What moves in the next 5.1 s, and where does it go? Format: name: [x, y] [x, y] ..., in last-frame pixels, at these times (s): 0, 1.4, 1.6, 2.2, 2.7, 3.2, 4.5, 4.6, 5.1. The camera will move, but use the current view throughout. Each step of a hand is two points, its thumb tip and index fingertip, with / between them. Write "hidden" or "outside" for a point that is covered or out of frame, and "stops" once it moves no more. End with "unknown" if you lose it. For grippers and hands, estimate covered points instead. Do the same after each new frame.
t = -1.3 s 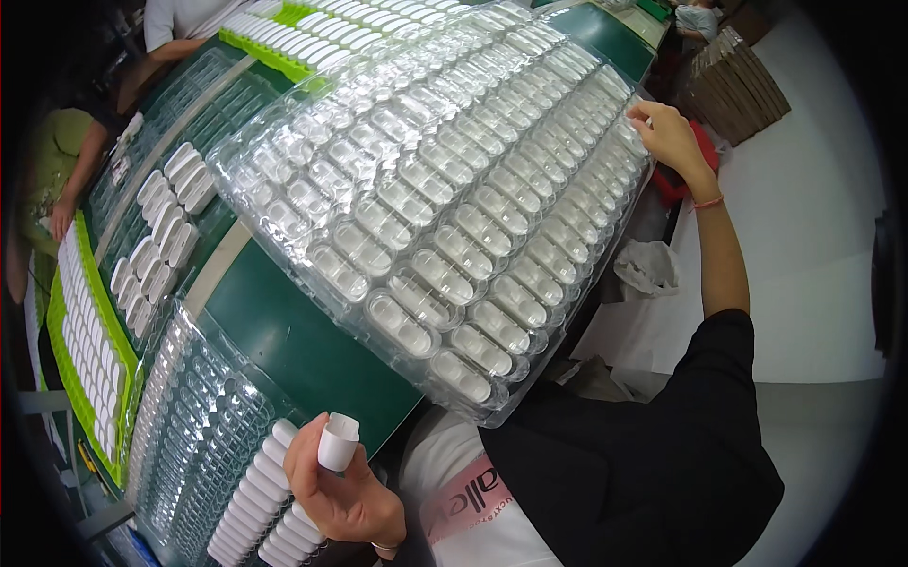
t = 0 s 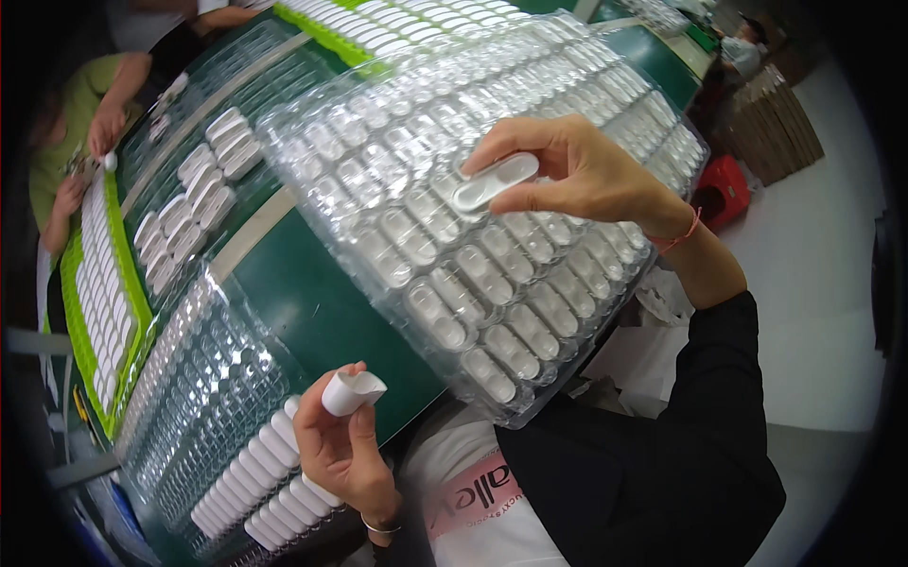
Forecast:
white earbud case body: [352, 391] [328, 403] [320, 401] [323, 399] [324, 401] [322, 400] [325, 398] [325, 399] [327, 390]
white earbud case lid: [495, 181] [315, 349] [318, 357] [314, 357] [315, 358] [311, 358] [315, 358] [314, 360] [326, 368]
left hand: [361, 404]/[322, 376] [342, 418]/[305, 390] [334, 419]/[300, 388] [333, 415]/[300, 388] [335, 417]/[302, 388] [323, 418]/[300, 388] [326, 419]/[302, 386] [325, 418]/[300, 384] [324, 410]/[302, 373]
right hand: [502, 206]/[475, 168] [320, 366]/[300, 350] [315, 369]/[303, 353] [317, 376]/[301, 361] [319, 377]/[302, 360] [302, 368]/[303, 361] [316, 379]/[306, 363] [310, 378]/[307, 364] [329, 389]/[323, 369]

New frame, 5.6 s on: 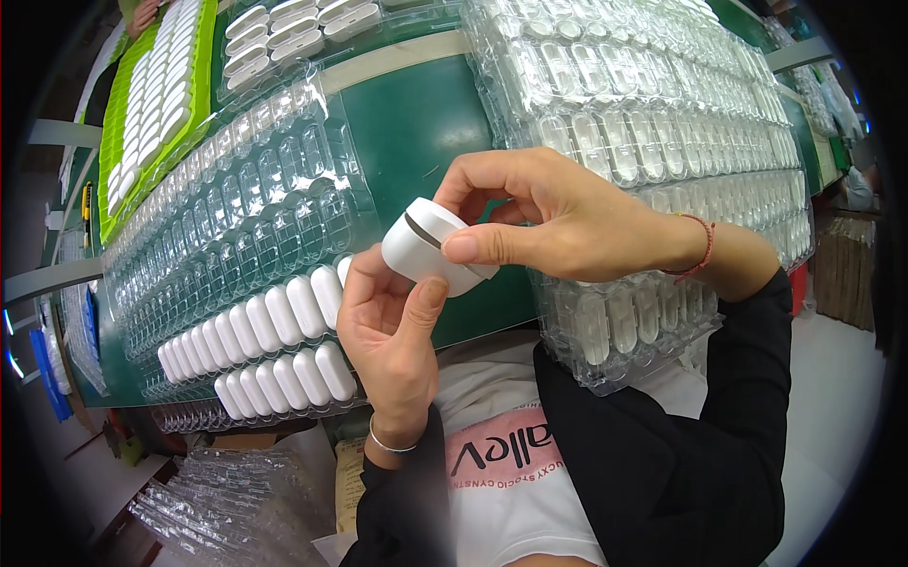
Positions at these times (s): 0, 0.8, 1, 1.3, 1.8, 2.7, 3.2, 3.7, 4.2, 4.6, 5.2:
white earbud case body: [426, 258] [435, 288] [421, 279] [361, 287] [356, 261] [447, 169] [441, 181] [453, 191] [450, 194] [450, 195] outside
white earbud case lid: [450, 235] [450, 243] [434, 233] [366, 237] [350, 217] [446, 124] [434, 142] [445, 153] [444, 156] [442, 159] outside
left hand: [431, 283]/[408, 236] [416, 316]/[400, 246] [411, 311]/[385, 247] [383, 309]/[339, 265] [379, 287]/[341, 244] [487, 367]/[471, 392] [364, 355]/[484, 320] [298, 324]/[372, 364] [267, 355]/[351, 391] [227, 396]/[302, 412] [213, 426]/[278, 427]
right hand: [449, 257]/[443, 235] [452, 236]/[441, 240] [450, 221]/[437, 187] [430, 309]/[418, 286] [405, 271]/[401, 258] [494, 193]/[500, 172] [488, 201]/[491, 183] [499, 204]/[503, 186] [500, 207]/[504, 187] [504, 204]/[503, 187] outside

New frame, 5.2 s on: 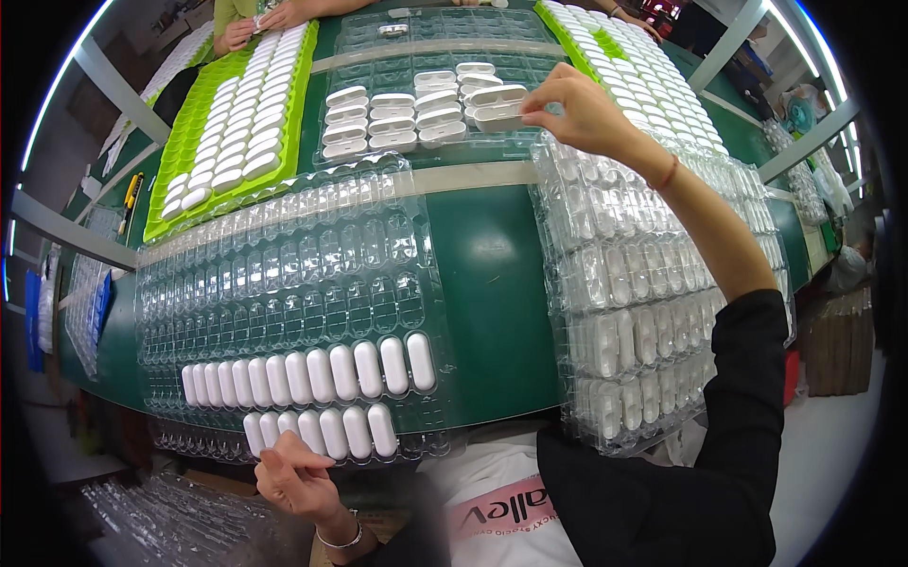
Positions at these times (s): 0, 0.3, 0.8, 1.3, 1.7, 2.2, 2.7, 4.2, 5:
white earbud case lid: [497, 96] [482, 111] [491, 111] [493, 118] hidden hidden hidden hidden hidden
white earbud case body: [189, 384] [189, 384] [189, 384] [189, 384] [169, 363] [333, 382] [485, 389] [482, 343] [482, 343]
white earbud case lid: hidden hidden hidden hidden hidden hidden [767, 256] [522, 315] [519, 313]
left hand: [256, 452]/[318, 470] [253, 459]/[315, 473] [218, 476]/[278, 482] [196, 439]/[217, 438] [168, 380]/[154, 367] [346, 389]/[320, 359] [504, 396]/[493, 370] [497, 360]/[460, 323] [481, 361]/[460, 316]
right hand: [533, 119]/[532, 114] [517, 125]/[515, 120] [523, 126]/[520, 123] [515, 110]/[529, 111] [652, 102]/[641, 91] [773, 281]/[769, 275] [766, 257]/[766, 253] [538, 334]/[518, 312] [535, 332]/[517, 312]

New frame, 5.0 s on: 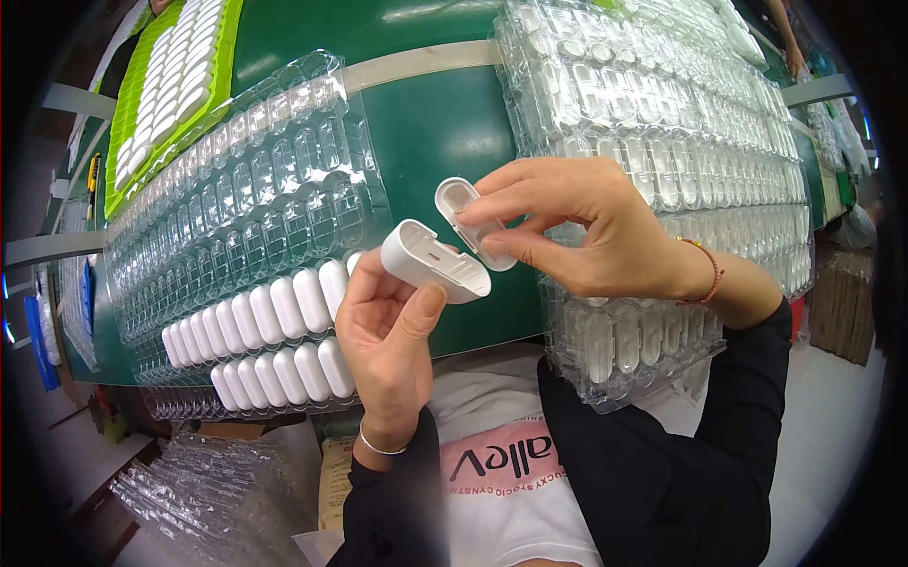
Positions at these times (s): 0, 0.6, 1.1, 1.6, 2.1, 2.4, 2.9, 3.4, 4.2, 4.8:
white earbud case body: [434, 262] [449, 258] [432, 268] [435, 266] [449, 263] [457, 260] [456, 278] [429, 282] [486, 167] [556, 53]
white earbud case lid: [474, 223] [476, 220] [477, 215] [479, 218] [472, 224] [474, 219] [463, 228] [439, 235] [473, 124] [565, 15]
left hand: [425, 289]/[404, 229] [450, 282]/[427, 239] [442, 296]/[408, 233] [436, 291]/[406, 226] [446, 282]/[427, 242] [464, 291]/[435, 239] [472, 308]/[436, 257] [452, 301]/[416, 273] [200, 341]/[195, 326] [169, 358]/[152, 342]
right hand: [499, 248]/[469, 222] [493, 244]/[470, 219] [496, 252]/[471, 217] [497, 251]/[470, 225] [494, 244]/[473, 226] [501, 244]/[479, 230] [492, 259]/[484, 249] [482, 311]/[467, 287] [547, 174]/[531, 162] [597, 79]/[593, 66]

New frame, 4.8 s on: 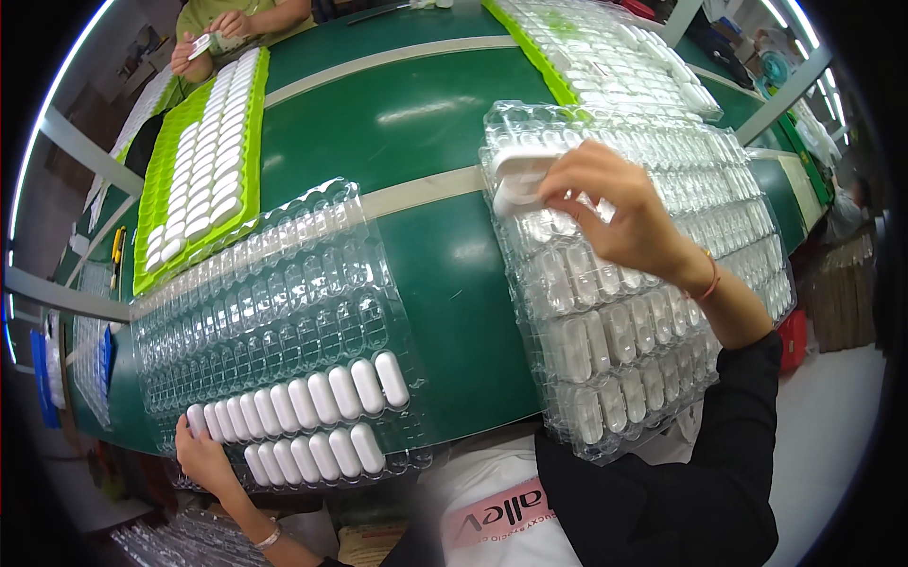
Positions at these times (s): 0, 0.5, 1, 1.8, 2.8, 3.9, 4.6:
white earbud case body: [524, 193] [581, 134] [544, 135] stops
white earbud case lid: [526, 163] [585, 112] [545, 115] stops
white earbud case body: [196, 420] [228, 404] [365, 395] [470, 387] [451, 370] [430, 372] [430, 364]
white earbud case lid: hidden hidden hidden [777, 289] [478, 322] [469, 344] [468, 339]
left hand: [196, 432]/[180, 415] [237, 420]/[212, 394] [374, 410]/[340, 381] [479, 401]/[447, 346] [458, 392]/[426, 345] [437, 393]/[407, 348] [436, 384]/[407, 345]
right hand: [558, 203]/[553, 194] [605, 141]/[597, 134] [575, 135]/[565, 127] [770, 294]/[777, 293] [483, 356]/[460, 324] [460, 346]/[443, 344] [460, 346]/[441, 337]

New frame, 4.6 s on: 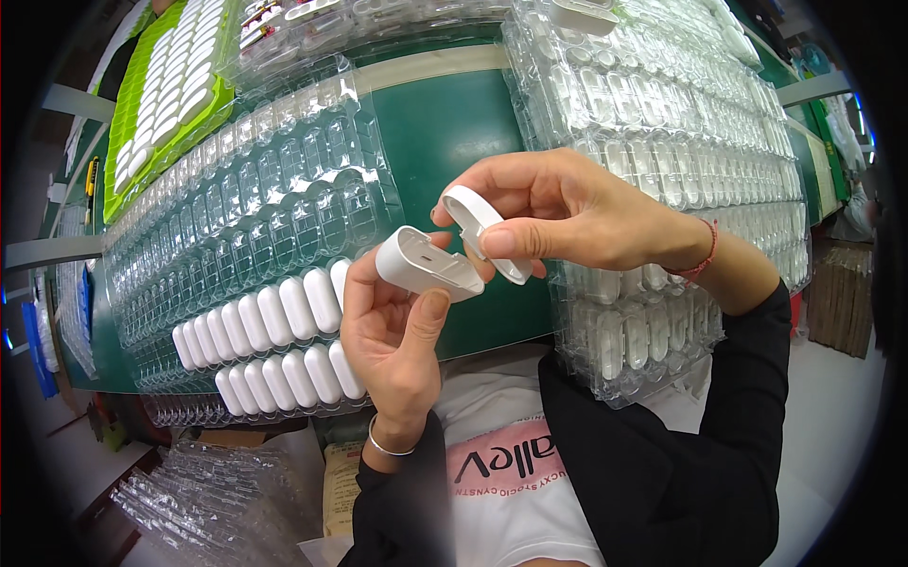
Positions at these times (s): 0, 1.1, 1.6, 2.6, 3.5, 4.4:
white earbud case body: [428, 265] [449, 245] [451, 281] [372, 297] [420, 198] [425, 214]
white earbud case lid: [485, 232] [473, 223] [475, 248] [374, 249] [403, 163] [407, 183]
white case insert with battery: hidden hidden hidden [226, 50] [258, 37] [263, 6]
left hand: [437, 293]/[401, 239] [467, 272]/[434, 232] [452, 314]/[434, 239] [402, 320]/[366, 284] [256, 43]/[251, 37] [261, 24]/outside
right hand: [477, 239]/[447, 229] [469, 253]/[453, 210] [472, 268]/[443, 239] [429, 319]/[422, 297] [459, 186]/[447, 177] [455, 203]/[446, 199]

